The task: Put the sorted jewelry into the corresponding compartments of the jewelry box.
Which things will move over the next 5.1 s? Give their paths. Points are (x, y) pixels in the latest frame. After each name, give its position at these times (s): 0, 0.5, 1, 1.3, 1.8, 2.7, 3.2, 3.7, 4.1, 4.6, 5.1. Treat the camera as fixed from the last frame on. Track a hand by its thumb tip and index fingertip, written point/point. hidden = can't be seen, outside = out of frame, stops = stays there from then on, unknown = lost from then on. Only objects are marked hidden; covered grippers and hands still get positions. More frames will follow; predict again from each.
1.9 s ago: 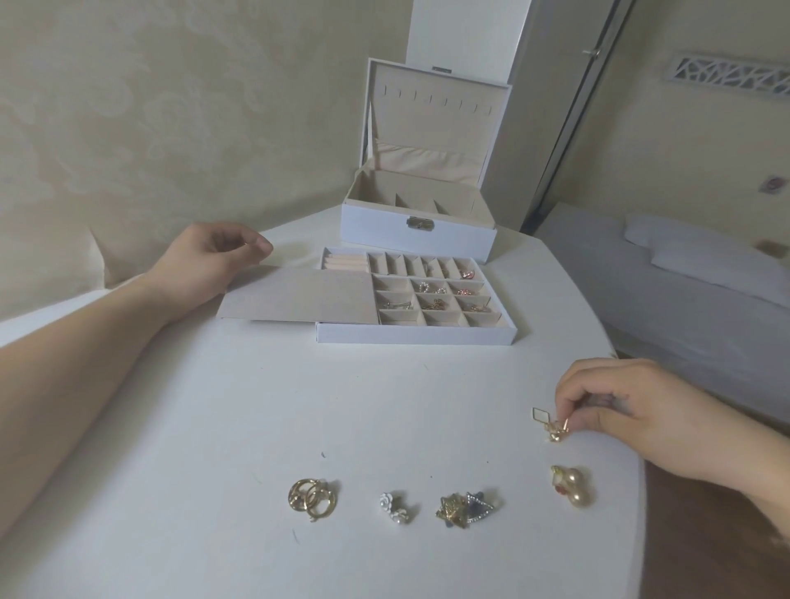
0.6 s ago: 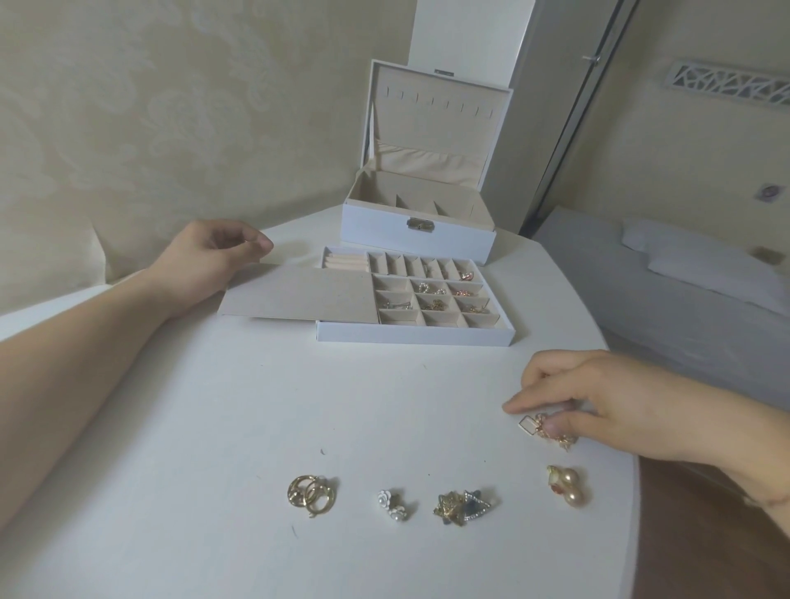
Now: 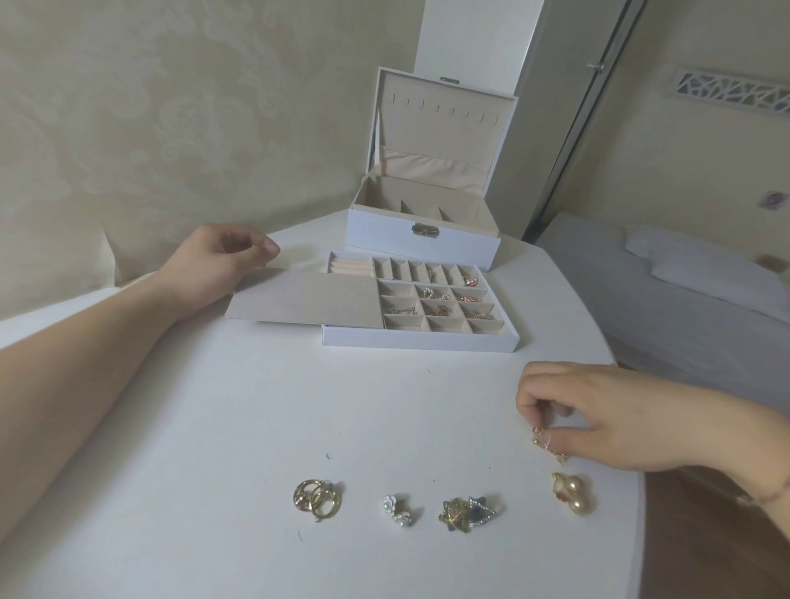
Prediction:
gold geometric earrings: (548, 443) (507, 381) (410, 324) (412, 324) (404, 325) stops
gold hoop earrings: (318, 499) (318, 499) (318, 499) (318, 499) (318, 499) (318, 499) (318, 499) (318, 499) (311, 501) (284, 536) (289, 544)
right hand: (538, 441)/(545, 431) (505, 369)/(510, 378) (411, 309)/(416, 316) (417, 300)/(417, 314) (566, 537)/(504, 416) (413, 270)/(409, 264) (416, 271)/(401, 252) (320, 501)/(278, 457) (290, 503)/(288, 495) (276, 525)/(278, 519) (276, 553)/(253, 548)

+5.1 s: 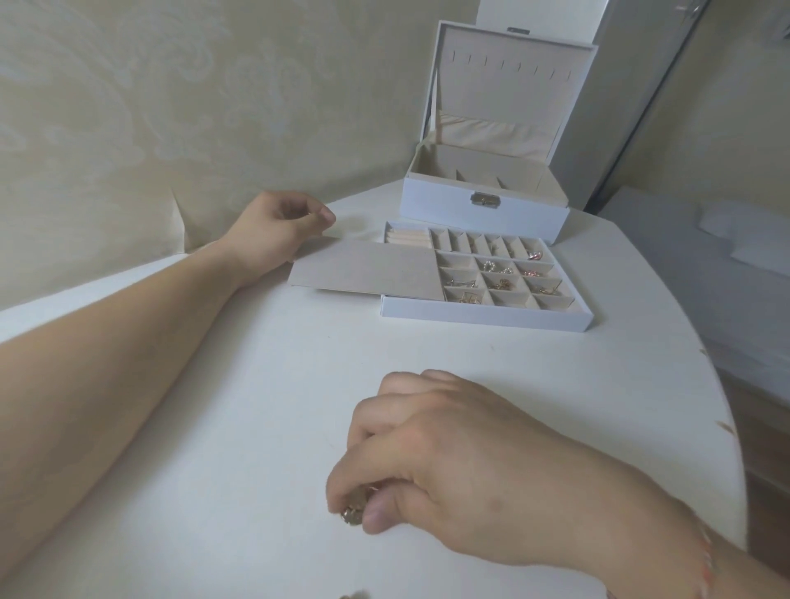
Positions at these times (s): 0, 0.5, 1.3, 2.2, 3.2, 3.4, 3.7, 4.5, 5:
star and triangle earrings: (540, 497) (540, 497) (540, 497) (540, 497) (552, 303) stops
silver sparkly earrings: (465, 487) (465, 487) (465, 487) (465, 487) (465, 487) (465, 487) (465, 487) (521, 251) hidden
right hand: (346, 517)/(323, 509) (353, 515)/(346, 500) (514, 296)/(508, 293) (526, 574)/(483, 449) (558, 288)/(544, 298) (616, 249)/(592, 261) (452, 516)/(468, 438) (493, 259)/(496, 257) (472, 219)/(463, 210)

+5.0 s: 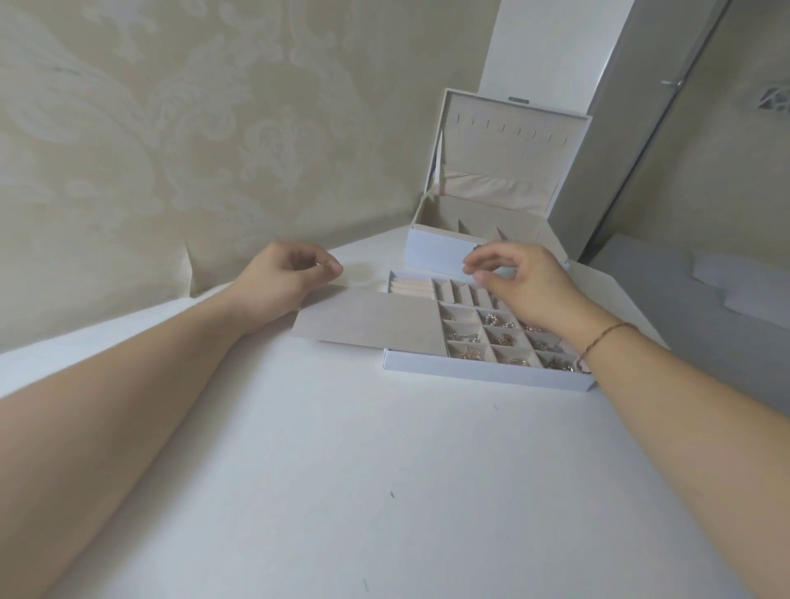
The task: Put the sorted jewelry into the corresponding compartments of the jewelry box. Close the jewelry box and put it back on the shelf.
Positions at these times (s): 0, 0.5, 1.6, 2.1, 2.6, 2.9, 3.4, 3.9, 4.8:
chunky gold jewelry piece: outside outside (443, 294) stops
divided jewelry tray with flap: (481, 332) (481, 332) (481, 332) (481, 332) (481, 332) (481, 332) (481, 332) (481, 332) (557, 372)
left hand: (340, 264)/(336, 277) (337, 264)/(339, 272) (342, 264)/(338, 276) (342, 263)/(338, 277) (377, 194)/(411, 201) (474, 376)/(483, 343) (473, 370)/(486, 340) (485, 366)/(493, 342) (428, 243)/(442, 241)
right hand: (476, 272)/(467, 265) outside (480, 282)/(439, 276) (468, 284)/(436, 291) (660, 251)/(620, 264) (606, 300)/(582, 291) (556, 349)/(538, 321) (545, 339)/(525, 323) (614, 452)/(590, 324)

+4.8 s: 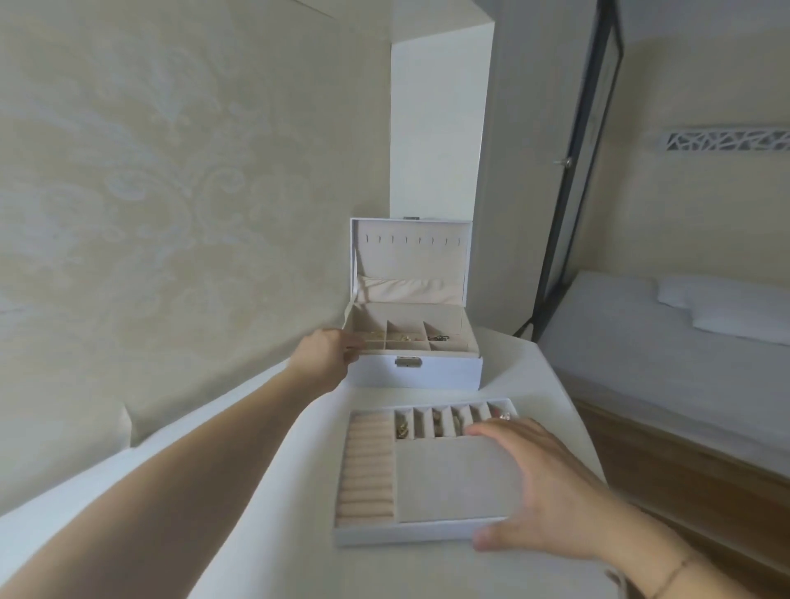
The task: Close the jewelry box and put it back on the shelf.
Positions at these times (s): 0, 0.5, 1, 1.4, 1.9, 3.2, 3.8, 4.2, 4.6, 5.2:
divided jewelry tray with flap: (438, 473) (456, 348) (406, 418) (408, 427) (405, 434) hidden hidden hidden hidden hidden
white jewelry box with clasp: (410, 351) (401, 426) (409, 487) (409, 487) (409, 487) (412, 471) (410, 468) (437, 411) (573, 120) outside
left hand: (348, 353)/(362, 347) (322, 430)/(339, 422) (306, 466)/(297, 428) (309, 468)/(317, 451) (314, 485)/(323, 484) (303, 430)/(323, 441) (325, 466)/(332, 451) (378, 446)/(361, 413) (497, 171)/(437, 102) unknown
right hand: (475, 551)/(460, 425) (504, 425)/(493, 320) (429, 485)/(431, 383) (432, 489)/(427, 405) (452, 468)/(435, 430) (525, 451)/(512, 444) (512, 481)/(530, 417) (495, 465)/(523, 397) (704, 107)/(699, 86) outside

